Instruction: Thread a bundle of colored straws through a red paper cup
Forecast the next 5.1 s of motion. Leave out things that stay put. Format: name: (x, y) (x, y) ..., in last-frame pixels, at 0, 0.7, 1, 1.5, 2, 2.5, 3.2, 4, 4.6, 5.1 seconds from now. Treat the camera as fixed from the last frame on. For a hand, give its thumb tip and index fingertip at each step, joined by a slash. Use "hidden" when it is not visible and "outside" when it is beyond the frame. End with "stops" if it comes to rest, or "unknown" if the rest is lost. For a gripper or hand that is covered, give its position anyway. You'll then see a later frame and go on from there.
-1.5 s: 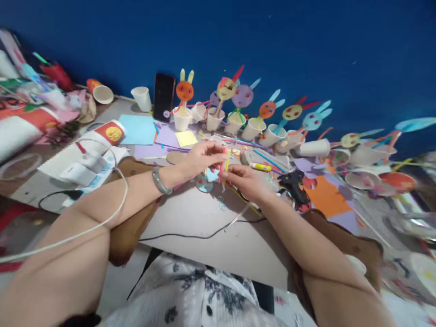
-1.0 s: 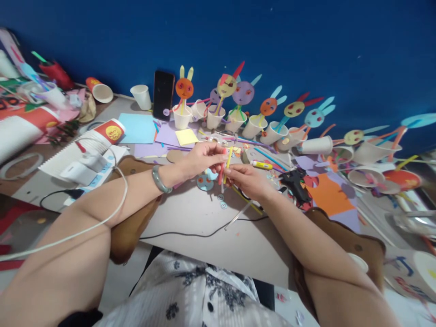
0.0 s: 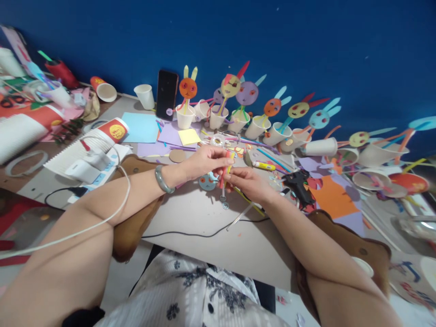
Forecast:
bundle of red and yellow straws: (227, 171) (227, 172) (227, 172) (226, 169) (225, 166) (225, 165) (222, 154) (222, 155) (223, 159) (226, 160)
yellow straw: (255, 207) (255, 207) (255, 207) (255, 207) (255, 207) (255, 207) (255, 207) (245, 195) (256, 141) (230, 158)
left hand: (241, 163)/(227, 168) (239, 161)/(226, 168) (240, 162)/(227, 168) (241, 159)/(224, 165) (236, 154)/(223, 161) (238, 153)/(223, 161) (227, 142)/(221, 148) (233, 144)/(222, 150) (234, 146)/(223, 153) (239, 149)/(232, 153)
right hand: (222, 176)/(220, 185) (226, 174)/(220, 184) (225, 175)/(224, 187) (221, 182)/(225, 186) (219, 188)/(223, 185) (220, 186)/(219, 183) (240, 187)/(241, 190) (240, 184)/(242, 183) (265, 152)/(278, 153) (233, 170)/(238, 169)

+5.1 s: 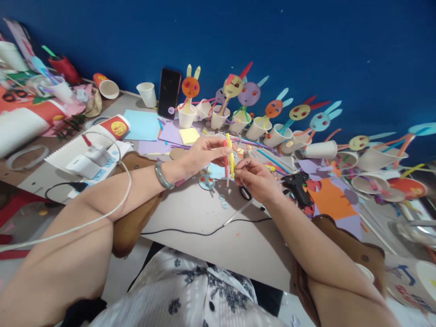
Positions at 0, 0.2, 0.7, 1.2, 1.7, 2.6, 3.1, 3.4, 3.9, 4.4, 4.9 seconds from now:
bundle of red and yellow straws: (227, 159) (227, 159) (225, 164) (224, 164) (222, 162) (223, 163) (224, 167) (226, 165) (226, 169) (228, 166) (222, 159)
yellow straw: (231, 156) (230, 158) (230, 161) (234, 163) (241, 155) (244, 153) (232, 163) stops
left hand: (240, 148)/(232, 152) (242, 151)/(231, 157) (241, 157)/(226, 160) (240, 159)/(227, 160) (229, 153)/(227, 154) (238, 161)/(226, 155) (233, 163)/(229, 156) (230, 158)/(234, 146) (236, 160)/(238, 152) (237, 162)/(231, 162) (233, 150)/(227, 156)
right hand: (233, 169)/(239, 168) (229, 172)/(232, 174) (223, 175)/(228, 178) (224, 175)/(231, 178) (233, 167)/(238, 171) (233, 165)/(240, 169) (223, 175)/(230, 178) (224, 174)/(231, 177) (219, 179)/(224, 179) (223, 175)/(232, 177) (229, 177)/(237, 179)

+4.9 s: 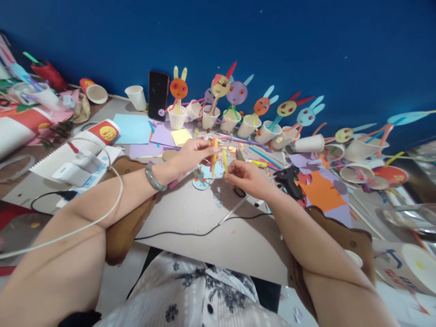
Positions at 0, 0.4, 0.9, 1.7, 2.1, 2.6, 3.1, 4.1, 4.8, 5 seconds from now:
bundle of red and yellow straws: (214, 158) (213, 176) (217, 183) (216, 181) (216, 171) (217, 168) (220, 177) (221, 181) (221, 183) (220, 184)
yellow straw: (225, 163) hidden hidden (239, 168) hidden hidden hidden hidden hidden hidden
pink straw: hidden hidden hidden (229, 131) (237, 139) (243, 171) (225, 177) (223, 182) (223, 185) (222, 186)
left hand: (224, 149)/(218, 155) (223, 167)/(215, 175) (224, 179)/(217, 184) (226, 174)/(215, 178) (226, 163)/(220, 169) (226, 162)/(219, 168) (232, 169)/(224, 173) (235, 177)/(223, 178) (236, 180)/(225, 181) (233, 180)/(225, 182)
right hand: (221, 176)/(230, 177) (257, 170)/(260, 171) (234, 149)/(234, 149) (234, 140)/(237, 143) (236, 156)/(236, 145) (246, 156)/(243, 159) (230, 163)/(231, 176) (228, 167)/(225, 164) (227, 171)/(225, 163) (227, 171)/(224, 163)

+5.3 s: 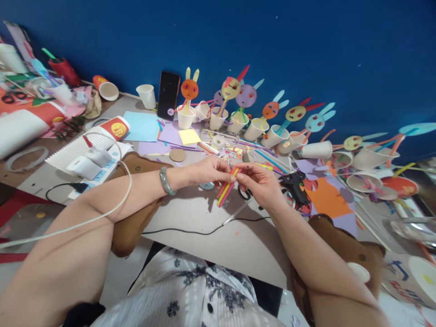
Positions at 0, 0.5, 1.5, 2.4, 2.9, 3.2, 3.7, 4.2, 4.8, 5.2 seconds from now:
bundle of red and yellow straws: (227, 186) (228, 185) (225, 190) (226, 187) (225, 189) (225, 189) (229, 176) stops
left hand: (241, 184)/(230, 184) (239, 182)/(230, 184) (236, 185)/(231, 189) (238, 184)/(232, 186) (238, 184)/(232, 186) (242, 184)/(232, 186) (242, 169)/(230, 176) stops
right hand: (234, 175)/(231, 167) (235, 171)/(232, 168) (231, 174)/(235, 177) (232, 173)/(231, 170) (232, 174)/(230, 173) (234, 175)/(229, 172) (222, 180)/(223, 185) (222, 179)/(222, 190) (222, 180)/(222, 192) (226, 177)/(220, 190)

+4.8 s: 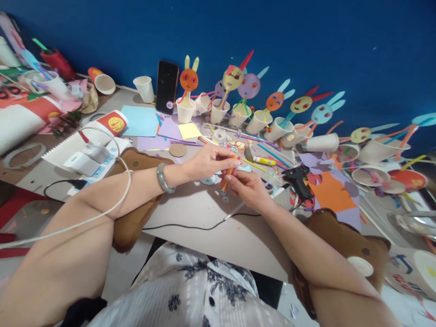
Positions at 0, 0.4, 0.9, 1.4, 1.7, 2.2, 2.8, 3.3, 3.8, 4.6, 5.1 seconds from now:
bundle of red and yellow straws: (229, 174) (230, 173) (230, 173) (230, 173) (231, 173) (231, 174) (228, 180) (227, 184) (228, 169) (221, 159) (217, 150)
pink straw: hidden hidden hidden hidden hidden hidden (230, 182) (228, 186) (230, 171) (223, 161) (219, 153)
left hand: (242, 162)/(227, 174) (244, 161)/(230, 172) (244, 161)/(229, 172) (246, 161)/(231, 171) (247, 163)/(233, 173) (245, 163)/(232, 174) (244, 168)/(231, 179) (246, 176)/(229, 181) (242, 153)/(230, 166) (230, 143)/(226, 151) (225, 133)/(223, 139)
right hand: (224, 175)/(224, 187) (227, 172)/(221, 185) (228, 171)/(222, 185) (229, 171)/(224, 185) (228, 169)/(224, 184) (228, 172)/(227, 182) (241, 178)/(233, 159) (236, 179)/(232, 167) (226, 175)/(222, 182) (257, 159)/(256, 167) (249, 184)/(255, 185)

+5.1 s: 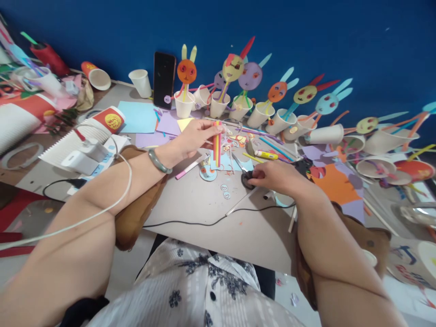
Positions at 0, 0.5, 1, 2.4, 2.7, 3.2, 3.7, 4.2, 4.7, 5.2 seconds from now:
bundle of red and yellow straws: (217, 145) (217, 144) (217, 143) (219, 136) stops
pink straw: (219, 148) (219, 147) (219, 146) (222, 139) stops
black-handled scissors: (245, 174) (243, 173) (257, 167) (247, 175) (242, 175) (241, 174) stops
left hand: (225, 127)/(223, 133) (223, 125)/(223, 131) (223, 123)/(222, 130) (226, 111)/(224, 123) (227, 114)/(226, 125) (223, 114)/(224, 122) stops
right hand: (250, 179)/(257, 180) (250, 176)/(255, 177) (263, 169)/(268, 169) (262, 192)/(262, 181) (260, 192)/(258, 182) (256, 187)/(256, 180) (255, 189)/(256, 183) (255, 185)/(254, 185) (248, 183)/(253, 185) (250, 183)/(257, 187)

